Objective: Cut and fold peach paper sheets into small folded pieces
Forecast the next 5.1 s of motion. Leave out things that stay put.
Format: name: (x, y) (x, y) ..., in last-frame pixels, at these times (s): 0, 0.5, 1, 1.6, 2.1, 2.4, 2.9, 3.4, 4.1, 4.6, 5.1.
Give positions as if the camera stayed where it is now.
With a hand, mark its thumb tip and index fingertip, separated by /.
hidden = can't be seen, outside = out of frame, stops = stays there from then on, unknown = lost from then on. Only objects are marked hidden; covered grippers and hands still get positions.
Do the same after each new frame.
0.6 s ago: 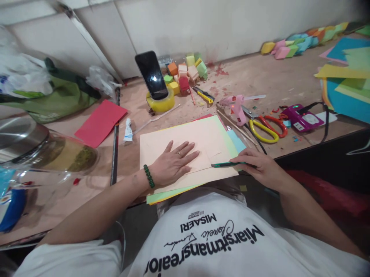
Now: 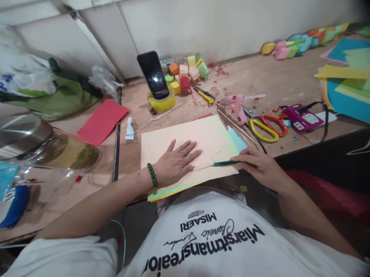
green craft knife: (227, 162) (234, 158) (231, 161) (224, 164) (219, 166) (215, 168) (207, 171) (203, 171) (189, 183) (230, 135) (231, 134)
folded peach paper strip: (201, 159) (201, 159) (201, 159) (201, 159) (201, 159) (201, 159) (201, 159) (201, 159) (201, 159) (195, 153) (167, 155)
right hand: (238, 162)/(229, 160) (241, 159)/(235, 157) (240, 162)/(234, 160) (235, 163)/(227, 161) (231, 164)/(223, 163) (227, 167)/(219, 166) (220, 169)/(212, 168) (217, 170)/(209, 169) (211, 177)/(203, 177) (240, 141)/(234, 134) (213, 159)/(207, 153)

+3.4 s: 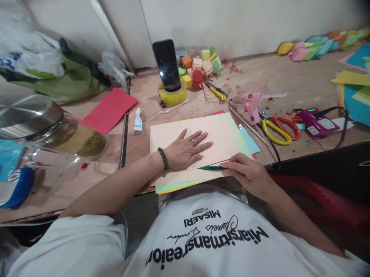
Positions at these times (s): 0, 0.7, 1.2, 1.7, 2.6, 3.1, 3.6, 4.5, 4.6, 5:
green craft knife: (216, 168) (203, 178) (244, 134) (250, 132) stops
folded peach paper strip: (210, 154) (210, 154) (208, 145) (184, 146) (142, 149) stops
triangular folded peach paper: hidden hidden hidden (199, 143) (212, 123) (159, 133) (156, 137) stops
peach paper sheet: hidden hidden hidden hidden hidden (201, 146) (201, 146) (216, 157) (211, 151) (200, 151)
left hand: (204, 157)/(213, 144) (205, 159)/(212, 143) (200, 156)/(205, 130) unknown
right hand: (229, 168)/(220, 167) (223, 174)/(213, 173) (252, 141)/(246, 134) (224, 157)/(218, 150) (259, 128)/(248, 120) (219, 170)/(214, 158) (235, 162)/(225, 154) (232, 155)/(230, 159) (226, 149)/(228, 151) (215, 156)/(213, 142)

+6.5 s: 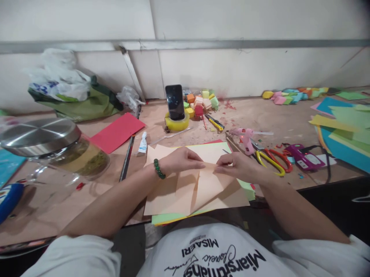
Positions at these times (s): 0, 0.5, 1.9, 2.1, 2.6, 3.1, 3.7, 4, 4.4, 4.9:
peach paper sheet: (207, 185) (216, 168) (220, 170) (220, 170) (221, 173) (221, 174) (215, 175) (208, 177) (202, 189) (187, 165)
left hand: (205, 167)/(202, 169) (205, 154)/(203, 158) (208, 160)/(206, 165) (209, 159)/(207, 164) (210, 162)/(207, 164) (212, 164)/(206, 163) (209, 162)/(204, 163) (203, 161)/(199, 165) (204, 169)/(201, 173) (221, 192)/(214, 169)
right hand: (213, 169)/(218, 174) (242, 151)/(238, 134) (254, 142)/(265, 128) (256, 142)/(270, 126) (265, 142)/(276, 127) (269, 142)/(285, 128) (252, 145)/(267, 130) (244, 147)/(251, 135) (209, 168)/(203, 160) (207, 161)/(203, 152)

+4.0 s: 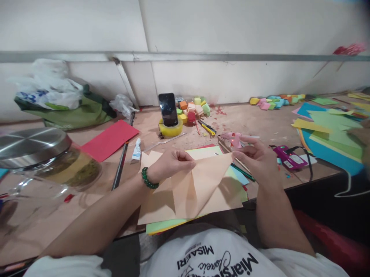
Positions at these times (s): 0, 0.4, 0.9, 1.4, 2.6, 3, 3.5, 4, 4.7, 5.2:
peach paper sheet: (202, 181) (197, 194) (182, 171) (184, 175) (192, 176) (192, 176) (192, 176) (192, 176) (190, 173) (189, 174)
left hand: (196, 166)/(192, 170) (198, 173)/(195, 178) (214, 195)/(208, 173) (215, 233)/(204, 185) (194, 230)/(183, 197) (191, 223)/(181, 198) (192, 219)/(180, 197) (189, 211)/(180, 198) (181, 213)/(179, 199) (181, 214)/(180, 199)
right hand: (233, 150)/(239, 139) (202, 173)/(197, 164) (200, 165)/(197, 157) (201, 165)/(198, 158) (216, 191)/(212, 192) (237, 187)/(222, 186) (247, 188)/(230, 185) (243, 187)/(230, 186) (213, 183)/(214, 169) (213, 183)/(218, 176)

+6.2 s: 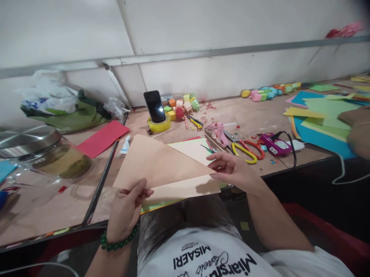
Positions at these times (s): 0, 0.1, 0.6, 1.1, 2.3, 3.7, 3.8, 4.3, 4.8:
peach paper sheet: (156, 165) (156, 165) (176, 172) (179, 184) (179, 179) (176, 179) stops
left hand: (149, 181)/(143, 185) (149, 181)/(143, 185) (154, 187)/(163, 178) (162, 191)/(166, 192) (163, 185)/(161, 171) (158, 195)/(169, 188) (157, 198)/(169, 189) (160, 202)/(172, 190) (165, 204)/(172, 189)
right hand: (210, 175)/(207, 160) (211, 176)/(206, 161) (199, 173)/(190, 166) (195, 182)/(195, 184) (195, 174)/(204, 178) (194, 175)/(203, 178) (193, 175)/(203, 178) (195, 176)/(203, 178) (196, 174)/(194, 165)

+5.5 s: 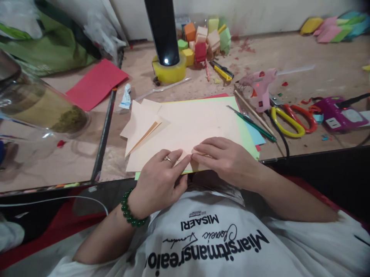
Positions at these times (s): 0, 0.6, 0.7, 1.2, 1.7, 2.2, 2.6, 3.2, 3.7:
green craft knife: (253, 125) (253, 125) (253, 125) (253, 125) (253, 125) (253, 125) (250, 123) (248, 134) (242, 149)
peach paper sheet: (190, 145) (191, 145) (192, 145) (195, 146) (195, 146) (195, 146) (195, 146) (203, 145) (212, 150)
left hand: (184, 172)/(190, 156) (187, 173)/(190, 157) (189, 176)/(190, 157) (189, 182)/(187, 159) (191, 181)/(193, 157) (188, 182)/(184, 161) (183, 172)/(178, 158) (199, 152)/(196, 140) (200, 153)/(210, 138)
right hand: (200, 161)/(193, 158) (232, 156)/(219, 158) (228, 157)/(216, 159) (231, 157)/(217, 151) (223, 161)/(206, 157) (213, 163)/(199, 159) (259, 132)/(251, 128) (263, 140)/(257, 137) (255, 153)/(246, 149)

